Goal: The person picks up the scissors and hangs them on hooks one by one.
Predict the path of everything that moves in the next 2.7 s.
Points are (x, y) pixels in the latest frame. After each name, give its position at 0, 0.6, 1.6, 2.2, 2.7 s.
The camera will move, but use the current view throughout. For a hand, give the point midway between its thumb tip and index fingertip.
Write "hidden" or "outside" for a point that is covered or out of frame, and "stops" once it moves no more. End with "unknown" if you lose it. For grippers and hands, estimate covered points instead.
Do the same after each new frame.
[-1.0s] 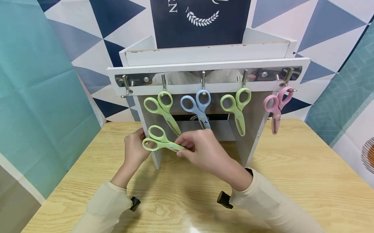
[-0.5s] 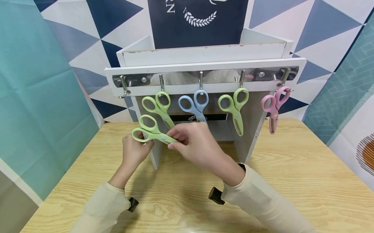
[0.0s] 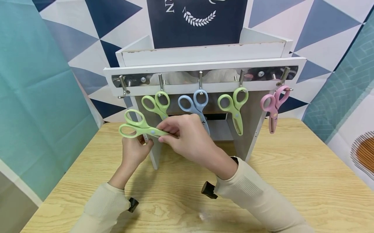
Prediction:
light green scissors: (142, 129) (129, 116) (130, 115) stops
right hand: (163, 135) (152, 125) (149, 129) (167, 150) (211, 166)

